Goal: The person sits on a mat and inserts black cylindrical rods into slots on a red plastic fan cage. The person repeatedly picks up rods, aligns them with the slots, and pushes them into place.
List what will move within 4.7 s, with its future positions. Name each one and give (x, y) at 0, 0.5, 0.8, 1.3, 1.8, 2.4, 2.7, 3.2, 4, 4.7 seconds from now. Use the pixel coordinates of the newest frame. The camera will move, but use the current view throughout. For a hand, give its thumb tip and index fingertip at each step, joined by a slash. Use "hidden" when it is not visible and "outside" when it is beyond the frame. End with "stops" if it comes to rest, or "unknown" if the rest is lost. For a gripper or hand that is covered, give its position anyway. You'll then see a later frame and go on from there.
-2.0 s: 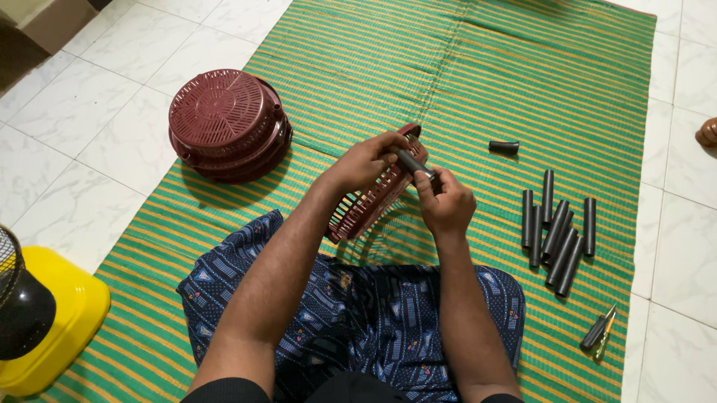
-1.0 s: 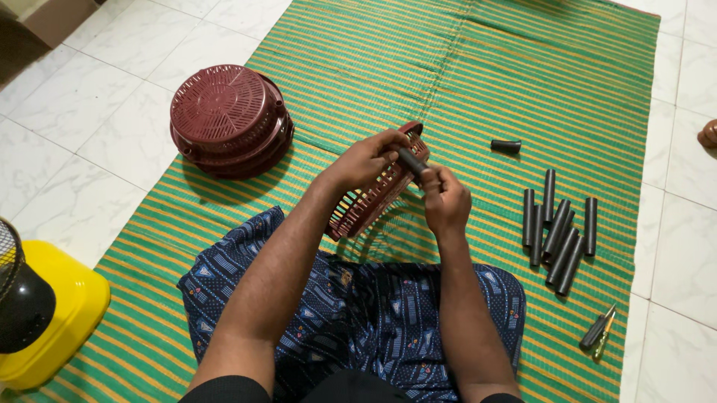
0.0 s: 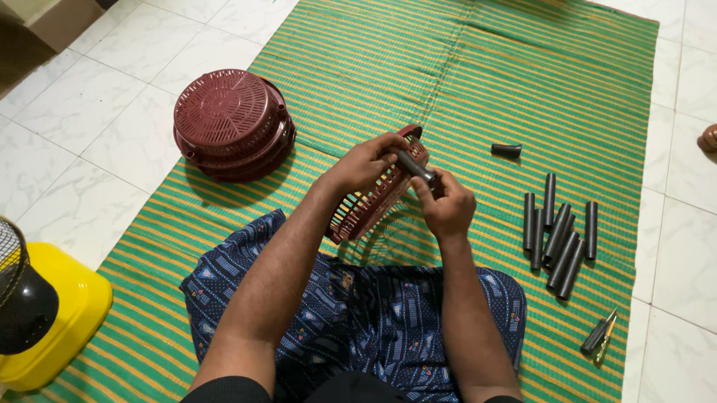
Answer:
right hand: (415, 178)/(427, 176) (424, 167)/(424, 181) (408, 185)/(425, 174) (411, 176)/(419, 190) (418, 171)/(419, 182) (422, 173)/(426, 173) (411, 172)/(419, 186) stops

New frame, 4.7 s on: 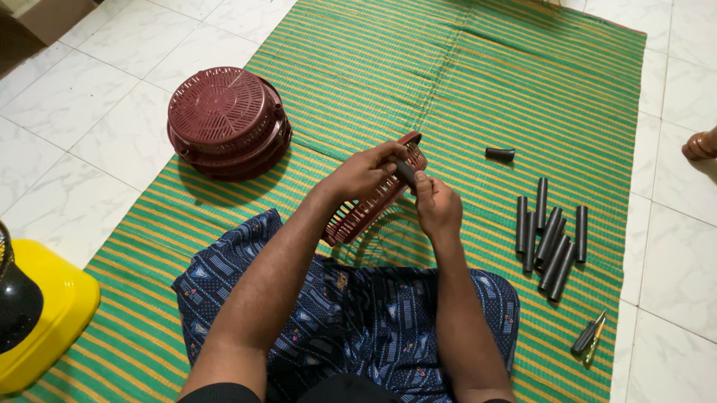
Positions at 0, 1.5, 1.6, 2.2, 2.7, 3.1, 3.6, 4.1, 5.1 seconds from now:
right hand: (418, 172)/(415, 189) (413, 184)/(422, 184) (411, 183)/(424, 182) (418, 171)/(414, 187) (417, 172)/(417, 190) (408, 183)/(423, 187) stops

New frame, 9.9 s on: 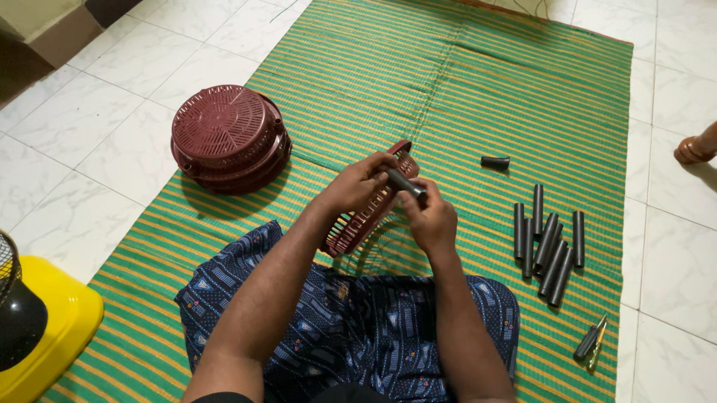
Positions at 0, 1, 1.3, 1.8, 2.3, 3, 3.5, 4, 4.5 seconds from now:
left hand: (386, 176)/(395, 164) (383, 176)/(391, 162) (385, 177)/(393, 162) (385, 176)/(393, 163) (388, 175)/(388, 154) (385, 171)/(385, 142) stops
right hand: (406, 194)/(413, 191) (399, 197)/(412, 190) (411, 180)/(405, 198) (407, 179)/(403, 194) (407, 182)/(407, 194) (395, 199)/(409, 193) (397, 199)/(411, 192) (402, 197)/(412, 195) (403, 193)/(412, 191)

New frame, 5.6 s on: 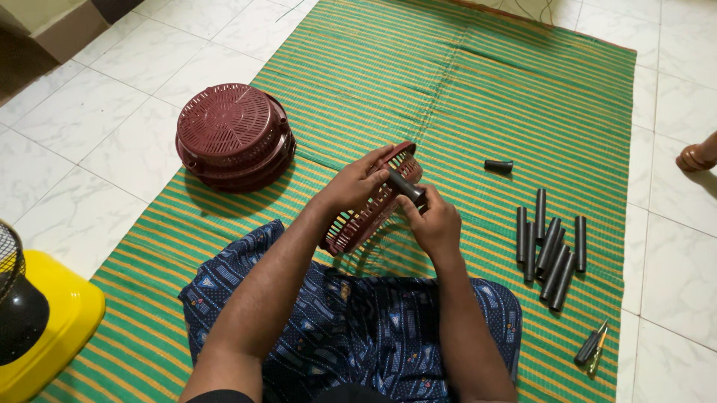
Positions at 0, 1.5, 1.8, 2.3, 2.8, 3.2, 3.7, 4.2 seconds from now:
right hand: (403, 202)/(416, 198) (402, 204)/(414, 197) (413, 186)/(405, 205) (408, 188)/(410, 199) (410, 188)/(406, 204) (407, 198)/(416, 194) (405, 197)/(411, 204) (399, 201)/(413, 201)

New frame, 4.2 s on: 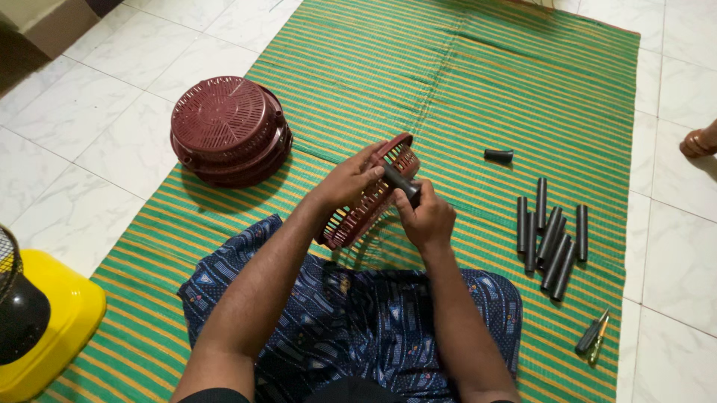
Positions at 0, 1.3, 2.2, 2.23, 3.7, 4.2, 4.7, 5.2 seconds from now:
right hand: (396, 192)/(411, 192) (402, 182)/(411, 194) (403, 180)/(401, 198) (403, 181)/(402, 197) (409, 184)/(408, 191) (404, 182)/(405, 196) (405, 192)/(416, 189) (413, 191)/(415, 197)

